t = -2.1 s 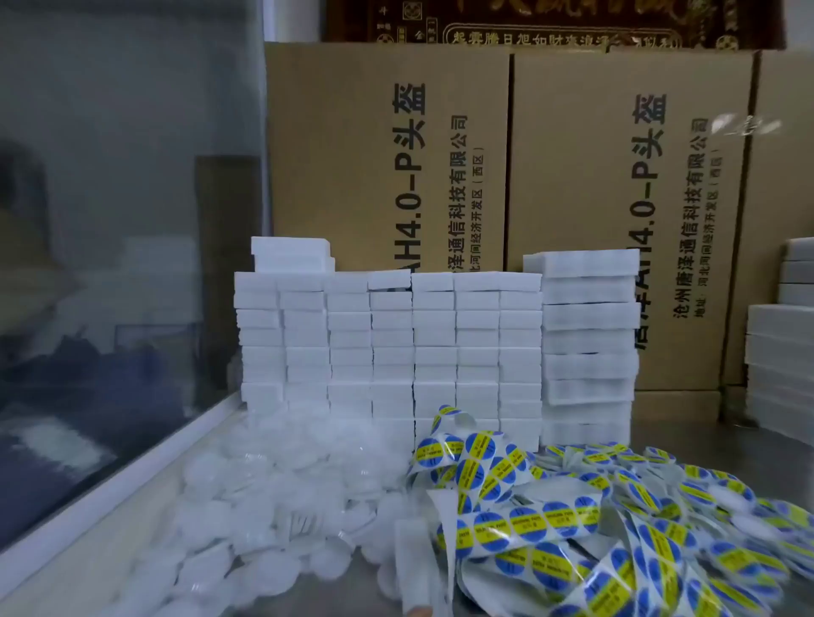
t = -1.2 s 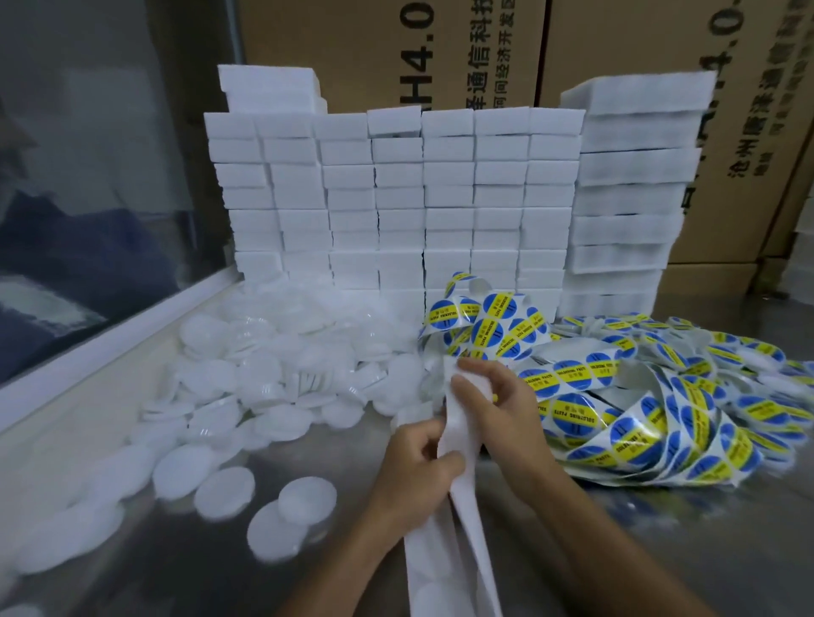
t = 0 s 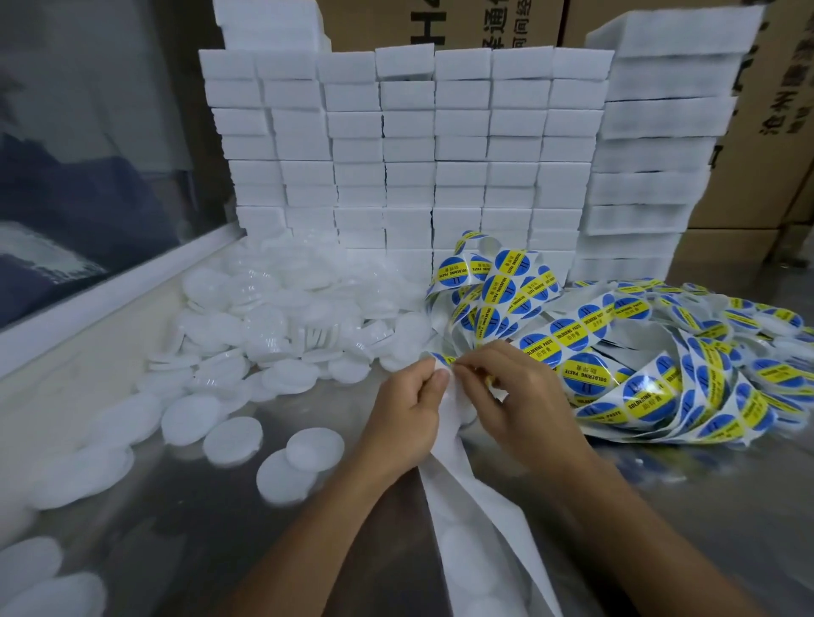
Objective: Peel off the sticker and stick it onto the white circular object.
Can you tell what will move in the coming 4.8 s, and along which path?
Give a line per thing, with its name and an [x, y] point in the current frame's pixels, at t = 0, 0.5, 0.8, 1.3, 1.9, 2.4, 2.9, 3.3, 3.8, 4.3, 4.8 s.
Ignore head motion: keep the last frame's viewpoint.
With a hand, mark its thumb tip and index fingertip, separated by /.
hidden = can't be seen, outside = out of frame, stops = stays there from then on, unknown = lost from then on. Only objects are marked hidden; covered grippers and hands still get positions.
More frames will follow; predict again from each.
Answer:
sticker strip with white backing: [448, 413] [447, 405] [483, 398] stops
round blue and yellow sticker: [440, 361] [463, 329] [442, 345] [434, 349] [441, 348] [448, 331] [460, 314] [461, 320] [438, 340] stops
white plastic disc: hidden hidden hidden hidden hidden [353, 368] [388, 351] [422, 345] [437, 349] stops
left hand: [443, 369]/[432, 398] [443, 383]/[423, 398] [410, 385]/[370, 367] [333, 418]/[268, 375] [352, 385]/[353, 338] [343, 374]/[354, 361] [383, 342]/[385, 333] [402, 350]/[393, 338] [416, 355]/[412, 341] stops
right hand: [460, 367]/[457, 367] [476, 343]/[476, 341] [451, 367]/[444, 358] [457, 363]/[444, 354] [456, 365]/[457, 344] [469, 343]/[470, 333] [475, 330]/[476, 324] [479, 331]/[484, 323] [461, 347]/[462, 337] [456, 348]/[461, 342] [458, 352]/[460, 347]

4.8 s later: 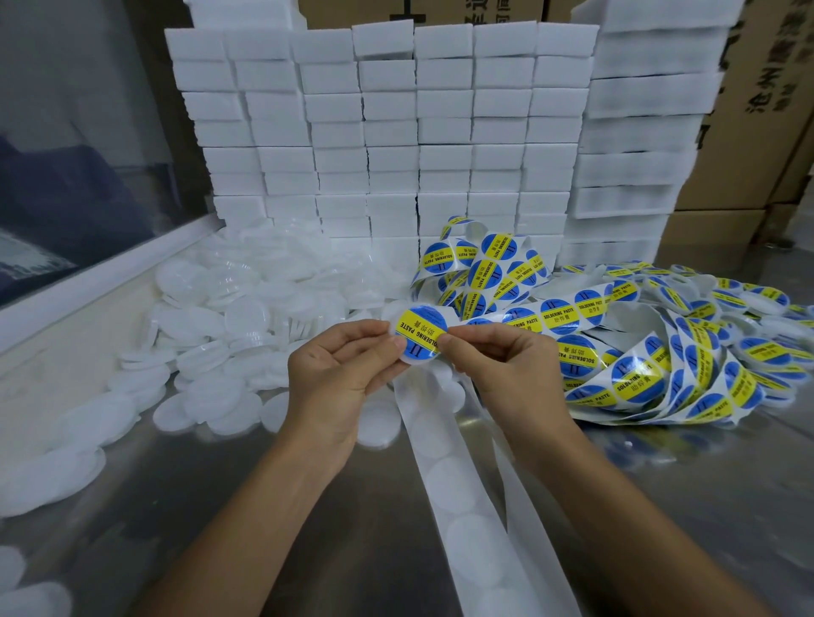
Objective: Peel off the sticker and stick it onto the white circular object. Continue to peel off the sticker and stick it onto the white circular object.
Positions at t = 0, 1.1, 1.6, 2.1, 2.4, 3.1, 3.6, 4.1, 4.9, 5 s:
round blue and yellow sticker: [421, 332] [443, 348] [451, 359] [427, 351] [430, 353] [429, 352] [609, 280] hidden hidden hidden
white plastic disc: [420, 335] [442, 349] [449, 360] [427, 352] [430, 354] [429, 354] [609, 280] hidden hidden hidden
round blue and yellow sticker: hidden hidden hidden hidden hidden hidden [486, 341] [486, 341] [461, 334] [458, 333]
left hand: [402, 342]/[392, 328] [432, 364]/[439, 328] [431, 363]/[445, 339] [416, 335]/[416, 340] [393, 339]/[407, 328] [396, 324]/[402, 322] [458, 390]/[456, 381] [439, 404]/[451, 384] [447, 417]/[446, 332] [451, 423]/[451, 330]
right hand: [441, 338]/[444, 333] [450, 322]/[456, 333] [460, 317]/[481, 359] [439, 340]/[446, 341] [425, 360]/[429, 316] [409, 384]/[424, 324] [582, 264]/[595, 265] [640, 291]/[651, 303] [463, 321]/[464, 320] [461, 332]/[465, 325]

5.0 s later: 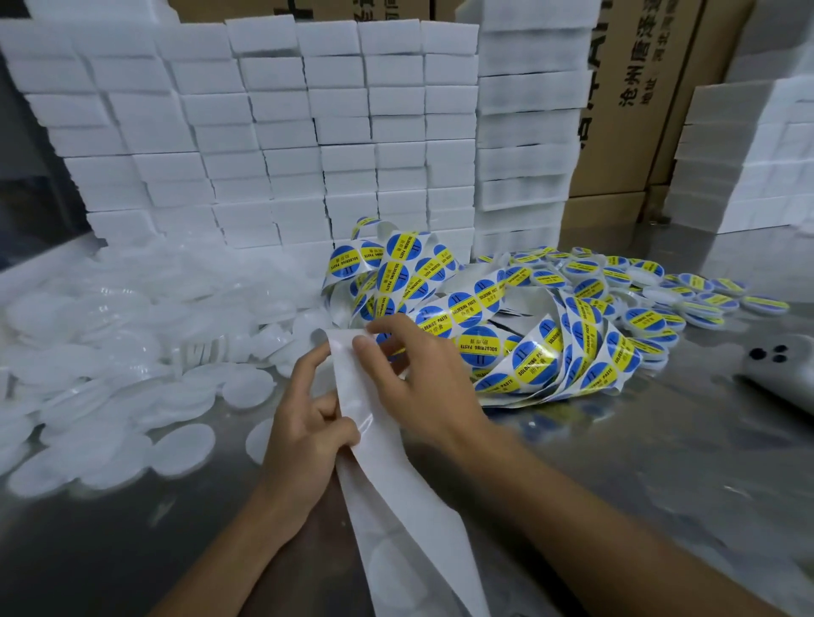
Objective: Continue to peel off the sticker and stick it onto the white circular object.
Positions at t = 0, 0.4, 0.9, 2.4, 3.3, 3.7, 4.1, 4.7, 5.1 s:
sticker strip with white backing: [362, 397] [363, 406] [352, 416] [326, 410] [299, 424] [298, 409] [273, 403] [341, 425] [338, 429]
round blue and yellow sticker: [360, 339] [344, 337] [342, 344] [367, 309] [312, 359] [349, 323] [369, 316] [365, 314] [370, 309]
white plastic disc: [259, 441] [259, 441] hidden hidden hidden hidden [228, 385] [325, 381] [320, 375]
left hand: [354, 434]/[348, 338] [355, 384]/[354, 347] [331, 375]/[334, 365] [320, 442]/[305, 436] [314, 436]/[307, 425] [304, 437]/[294, 405] [261, 387]/[232, 378] [322, 377]/[338, 361] [312, 378]/[328, 356]
right hand: [358, 339]/[366, 330] [361, 374]/[347, 317] [354, 362]/[352, 354] [382, 330]/[372, 327] [320, 370]/[323, 377] [343, 360]/[356, 338] [358, 362]/[376, 329] [363, 352]/[369, 333] [388, 323]/[384, 323]

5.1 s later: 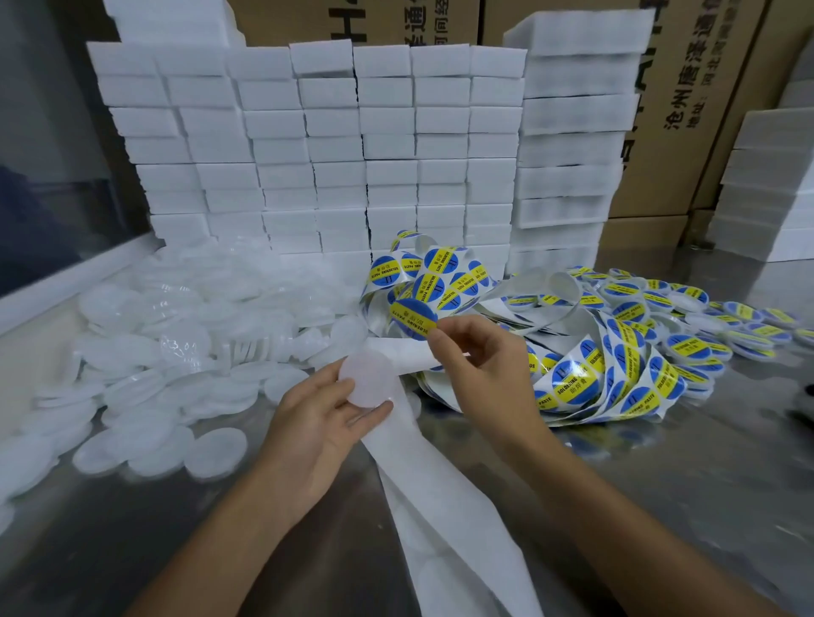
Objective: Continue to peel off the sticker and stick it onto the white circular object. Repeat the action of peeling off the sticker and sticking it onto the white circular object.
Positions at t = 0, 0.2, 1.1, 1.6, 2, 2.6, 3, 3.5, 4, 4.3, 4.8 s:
sticker strip with white backing: [392, 426] [392, 426] [392, 426] [392, 426] [392, 426] [392, 426] [392, 426] [392, 426] [392, 426] [382, 374] [368, 366]
round blue and yellow sticker: [413, 318] [397, 346] [378, 370] [383, 366] [389, 366] [409, 372] [405, 376] [389, 380] [481, 295] hidden hidden
white plastic disc: [368, 379] [365, 365] [376, 372] [381, 369] [388, 367] [408, 373] [404, 378] [389, 382] [481, 295] hidden hidden
left hand: [354, 381]/[369, 361] [352, 376]/[363, 358] [363, 378]/[369, 367] [370, 379]/[372, 364] [371, 380]/[384, 351] [393, 386]/[408, 353] [383, 384]/[391, 356] [362, 364]/[373, 366] [378, 392]/[369, 381] [368, 400]/[341, 356] [379, 393]/[356, 358]
right hand: [431, 333]/[428, 333] [417, 353]/[411, 359] [399, 373]/[397, 374] [394, 359]/[420, 371] [394, 363]/[398, 349] [415, 345]/[427, 374] [417, 345]/[424, 361] [387, 372]/[395, 351] [468, 301]/[480, 284] [553, 274]/[571, 277] [553, 271]/[568, 284]

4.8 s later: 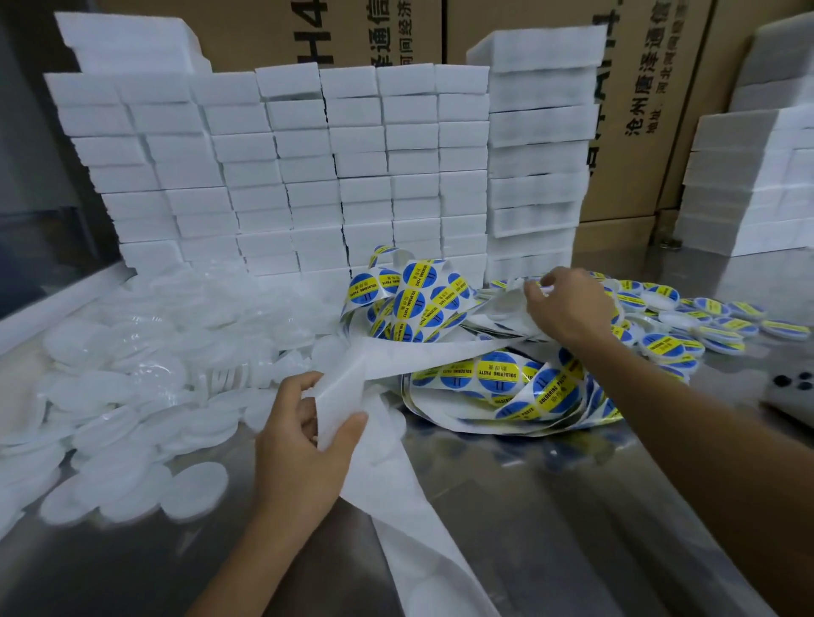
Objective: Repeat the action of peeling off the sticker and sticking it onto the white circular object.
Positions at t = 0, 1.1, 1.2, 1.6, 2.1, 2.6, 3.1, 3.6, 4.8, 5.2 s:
sticker strip with white backing: [343, 394] [363, 439] [362, 443] [345, 452] [352, 449] [333, 423] [364, 423] stops
round blue and yellow sticker: hidden [367, 375] [368, 386] [354, 377] [365, 379] [384, 350] [386, 355] [378, 353] [396, 347] [395, 332]
white plastic disc: [262, 410] [262, 410] [262, 410] [262, 410] [262, 410] [275, 420] [288, 429] [286, 443] [347, 374] [339, 373]
left hand: [362, 416]/[335, 382] [356, 406]/[365, 393] [353, 414]/[362, 400] [352, 408]/[359, 401] [358, 414]/[365, 415] [337, 418]/[306, 409] [346, 436]/[317, 434] [311, 447]/[287, 436] [324, 389]/[317, 367] [321, 391]/[314, 375]
right hand: [528, 280]/[543, 292] [395, 420]/[355, 353] [394, 426]/[351, 367] [363, 408]/[359, 393] [385, 392]/[388, 401] [400, 363]/[396, 363] [407, 368]/[387, 359] [403, 364]/[398, 356] [417, 342]/[419, 322] [418, 335]/[417, 336]

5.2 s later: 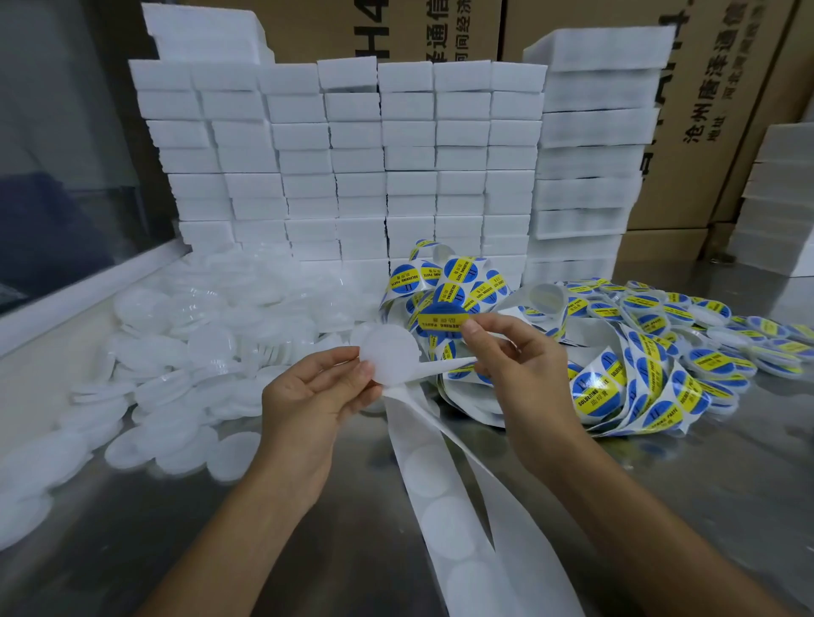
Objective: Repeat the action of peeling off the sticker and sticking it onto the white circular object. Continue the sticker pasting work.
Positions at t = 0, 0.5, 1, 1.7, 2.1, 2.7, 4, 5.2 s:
round blue and yellow sticker: [443, 321] [403, 357] [404, 360] [412, 356] [427, 369] [434, 387] hidden hidden
white plastic disc: [389, 354] [400, 357] [401, 360] [410, 357] [425, 370] [433, 389] hidden hidden
left hand: [368, 370]/[361, 355] [378, 370]/[368, 355] [382, 375]/[376, 359] [390, 377]/[382, 353] [412, 391]/[410, 352] [419, 400]/[427, 364] [395, 390]/[374, 397] [377, 395]/[400, 370]
right hand: [465, 325]/[464, 326] [428, 357]/[426, 349] [425, 360]/[426, 350] [410, 368]/[422, 338] [430, 353]/[430, 351] [423, 352]/[452, 379] [590, 285]/[606, 289] [405, 387]/[402, 352]

